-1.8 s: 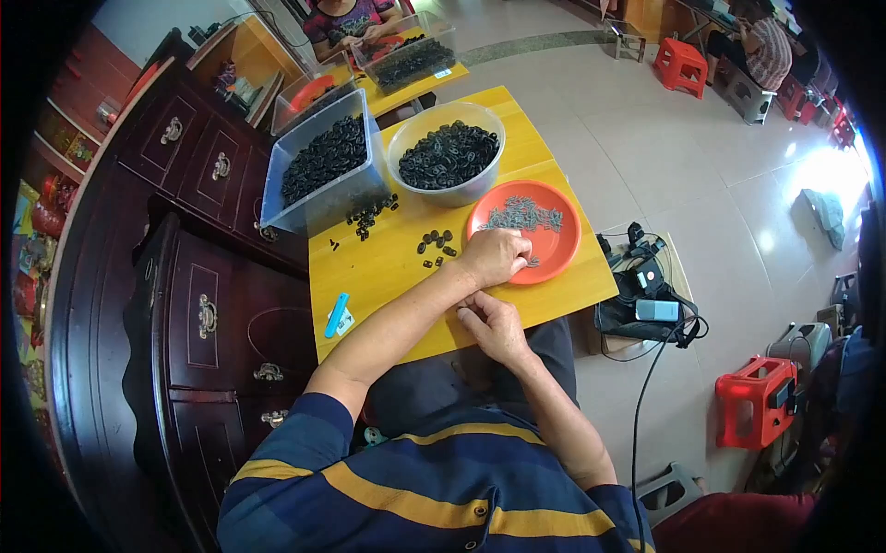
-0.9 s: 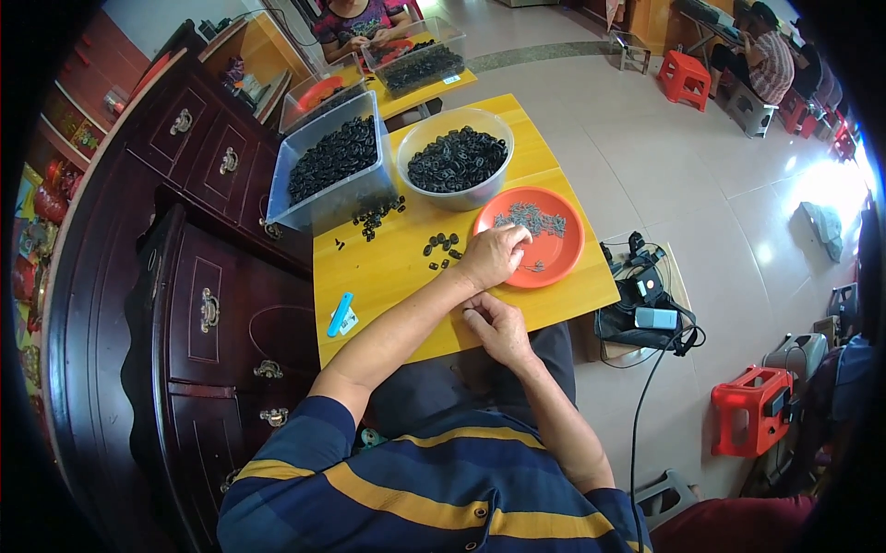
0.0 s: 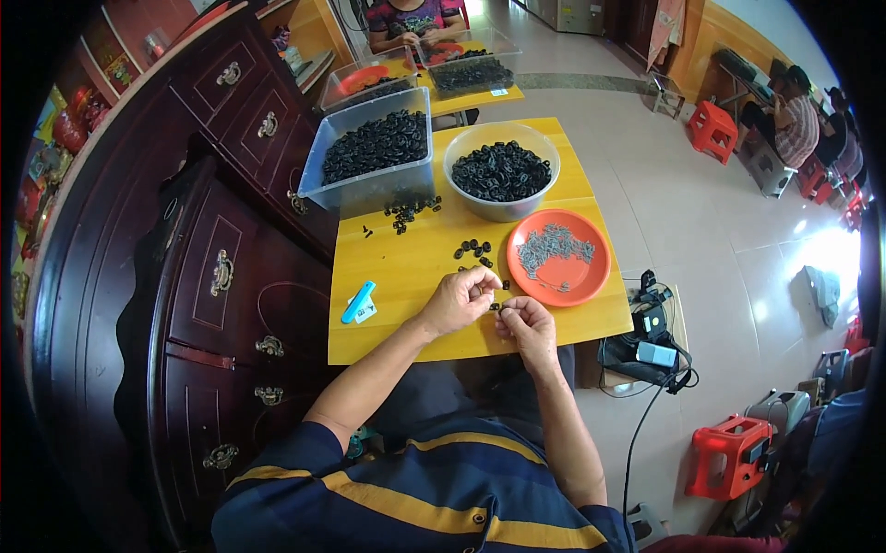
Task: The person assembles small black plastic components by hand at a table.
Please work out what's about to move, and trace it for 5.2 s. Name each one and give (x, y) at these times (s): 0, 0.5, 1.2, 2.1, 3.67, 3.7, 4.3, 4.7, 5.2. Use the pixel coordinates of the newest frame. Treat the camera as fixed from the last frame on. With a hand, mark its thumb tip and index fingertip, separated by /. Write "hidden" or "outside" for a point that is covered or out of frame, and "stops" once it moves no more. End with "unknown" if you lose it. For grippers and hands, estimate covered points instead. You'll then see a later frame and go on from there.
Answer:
black plastic cord-lock shell: (458, 253) (458, 253) (458, 253) (458, 250) (488, 296) (487, 295) (522, 337) (521, 346) (473, 297)
black plastic cord-lock plunger: (501, 307) (501, 305) (499, 308) (501, 306) (518, 298) (520, 298) (536, 288) (535, 287) (497, 306)
left hand: (489, 296)/(495, 288) (490, 296)/(496, 287) (496, 304)/(501, 295) (460, 257)/(458, 247) (485, 304)/(494, 290) (485, 303)/(493, 288) (521, 342)/(520, 333) (519, 348)/(515, 340) (479, 307)/(479, 292)
right hand: (505, 309)/(505, 306) (506, 308)/(505, 304) (503, 310)/(502, 308) (502, 311)/(501, 308) (520, 303)/(518, 296) (523, 303)/(521, 295) (538, 291)/(540, 285) (538, 290)/(540, 285) (508, 304)/(507, 297)

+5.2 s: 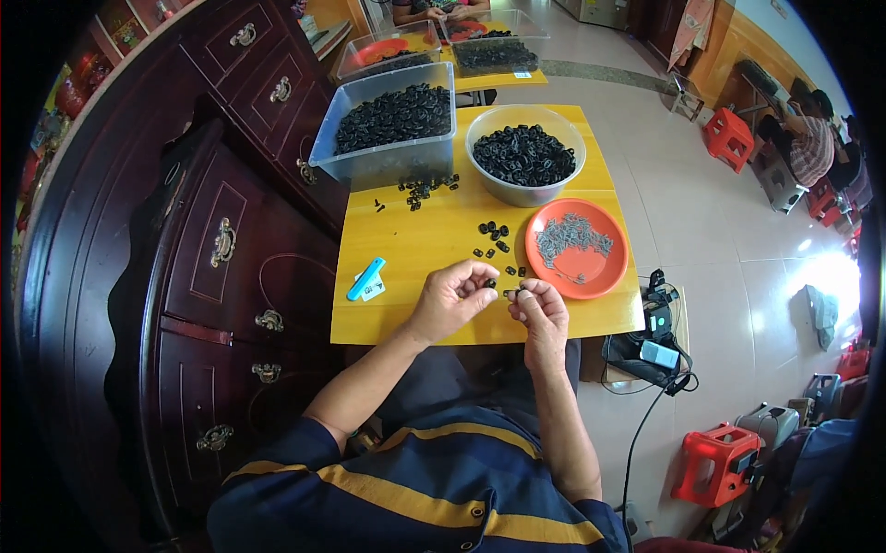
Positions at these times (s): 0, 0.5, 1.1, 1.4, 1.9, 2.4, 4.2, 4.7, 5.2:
black plastic cord-lock shell: (490, 283) (493, 289) (499, 297) (505, 292) (503, 293) (505, 292) (496, 290) (494, 293) (474, 297)
black plastic cord-lock plunger: (512, 294) (504, 295) (503, 300) (506, 296) (507, 295) (508, 294) (501, 291) (500, 294) (480, 300)
left hand: (494, 294)/(495, 279) (498, 302)/(497, 283) (499, 306)/(506, 290) (511, 311)/(513, 273) (506, 301)/(510, 280) (507, 302)/(511, 283) (499, 297)/(501, 284) (497, 299)/(499, 285) (474, 303)/(479, 294)
right hand: (524, 293)/(523, 285) (509, 298)/(508, 291) (508, 300)/(502, 297) (515, 291)/(507, 291) (520, 290)/(511, 291) (518, 290)/(510, 292) (513, 289)/(505, 293) (510, 294)/(502, 295) (486, 301)/(484, 307)

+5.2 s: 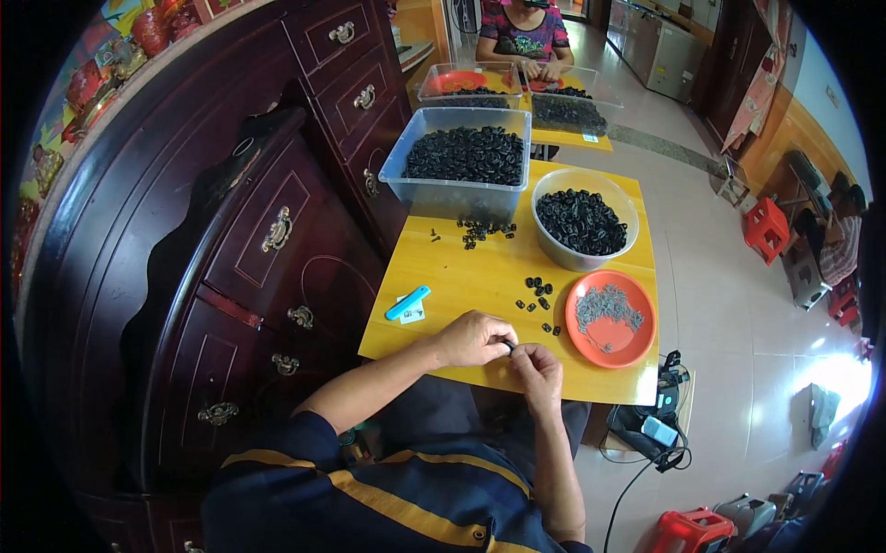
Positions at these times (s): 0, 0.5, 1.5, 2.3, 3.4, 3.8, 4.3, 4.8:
left hand: (507, 351)/(513, 343) (460, 212)/(456, 185) (532, 303)/(538, 294) (545, 316)/(544, 315) (593, 344)/(592, 340) (599, 338)/(596, 333) (552, 337)/(557, 334) (515, 331)/(521, 334)
right hand: (517, 351)/(514, 355) (536, 350)/(536, 353) (533, 353)/(534, 355) (540, 347)/(538, 346) (567, 362)/(566, 360) (567, 364)/(568, 359) (561, 356)/(563, 348) (531, 348)/(535, 345)

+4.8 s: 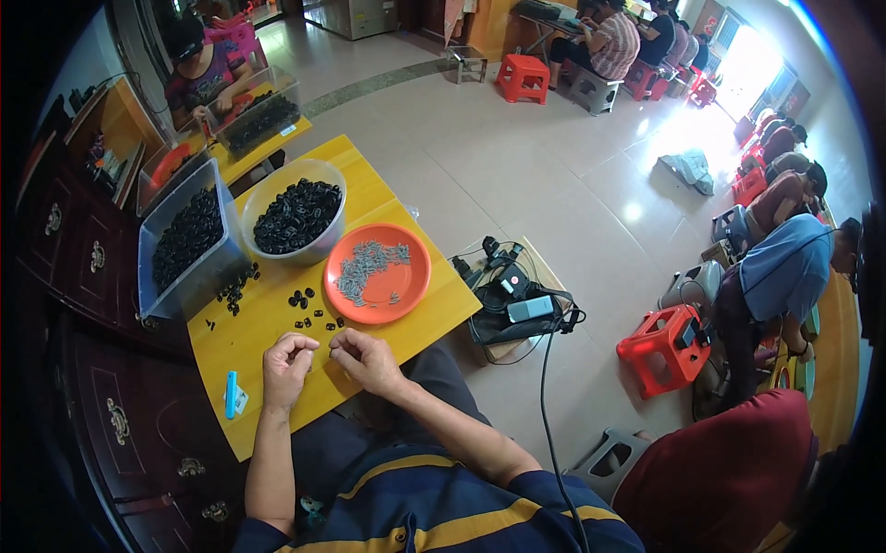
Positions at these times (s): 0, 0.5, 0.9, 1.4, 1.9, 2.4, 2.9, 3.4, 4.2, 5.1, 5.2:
black plastic cord-lock shell: (303, 303) (303, 303) (303, 303) (303, 303) (303, 303) (303, 303) (303, 303) (303, 303) (305, 306) (303, 324) (306, 328)
left hand: (310, 352)/(315, 350) (310, 354)/(307, 346) (310, 355)/(306, 349) (327, 349)/(324, 344) (333, 355)/(330, 347) (334, 351)/(333, 344) (337, 350)/(336, 346) (305, 346)/(304, 333) (315, 313)/(310, 306) (304, 324)/(306, 316) (312, 334)/(316, 328)

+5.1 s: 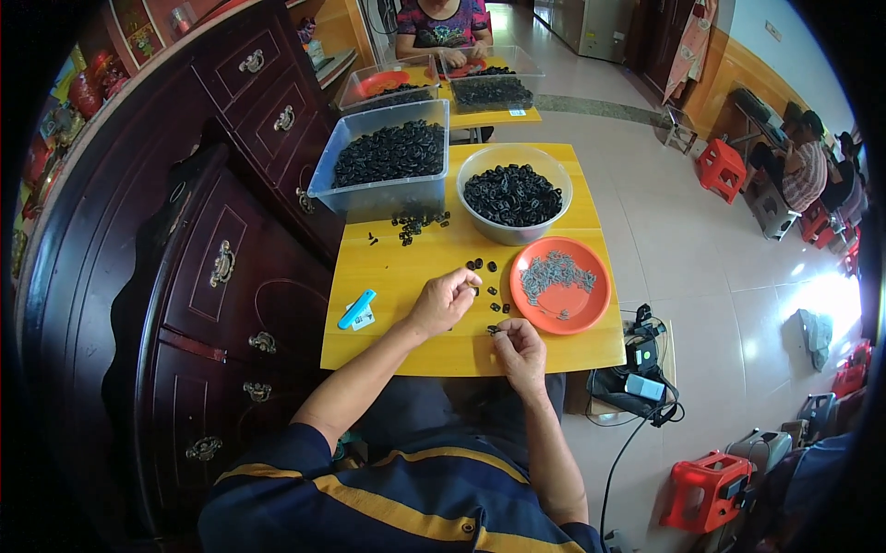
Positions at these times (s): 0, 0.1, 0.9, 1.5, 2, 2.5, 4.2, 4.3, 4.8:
black plastic cord-lock shell: (476, 290) (477, 296) (486, 331) (479, 322) hidden hidden (461, 319) (464, 323) (470, 329)
left hand: (470, 290)/(476, 284) (474, 303)/(480, 300) (485, 334)/(496, 324) (476, 329)/(485, 313) (474, 326)/(476, 319) (509, 373)/(509, 367) (463, 327)/(467, 312) (464, 331)/(467, 316) (470, 337)/(477, 322)

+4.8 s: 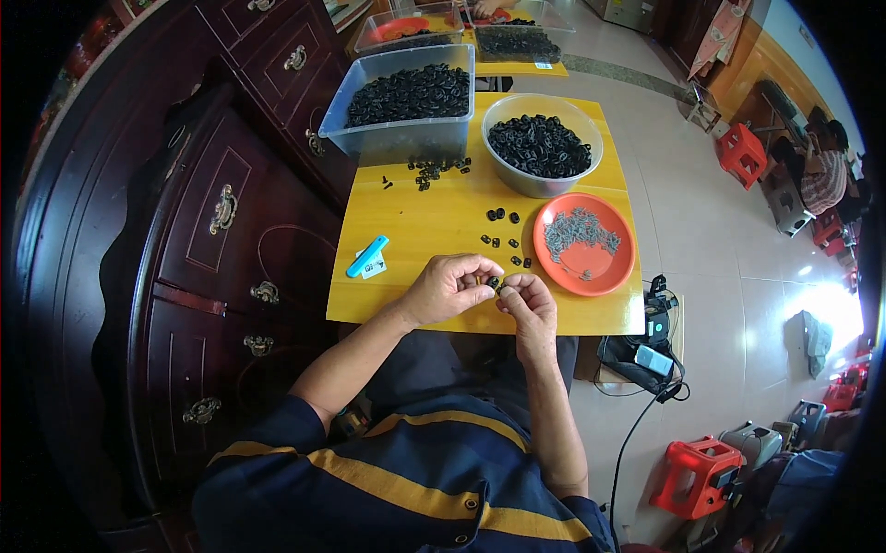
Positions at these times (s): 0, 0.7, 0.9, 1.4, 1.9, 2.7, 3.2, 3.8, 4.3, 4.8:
black plastic cord-lock plunger: (500, 289) (498, 292) (500, 289) (499, 290) (500, 290) (501, 287) (498, 286) (499, 285) (486, 269) hidden
left hand: (490, 291)/(497, 276) (490, 303)/(507, 282) (498, 295)/(509, 267) (497, 295)/(503, 276) (500, 294)/(505, 278) (500, 290)/(502, 276) (497, 291)/(501, 279) (496, 293)/(501, 275) (481, 277)/(487, 260) (417, 158)/(416, 138)

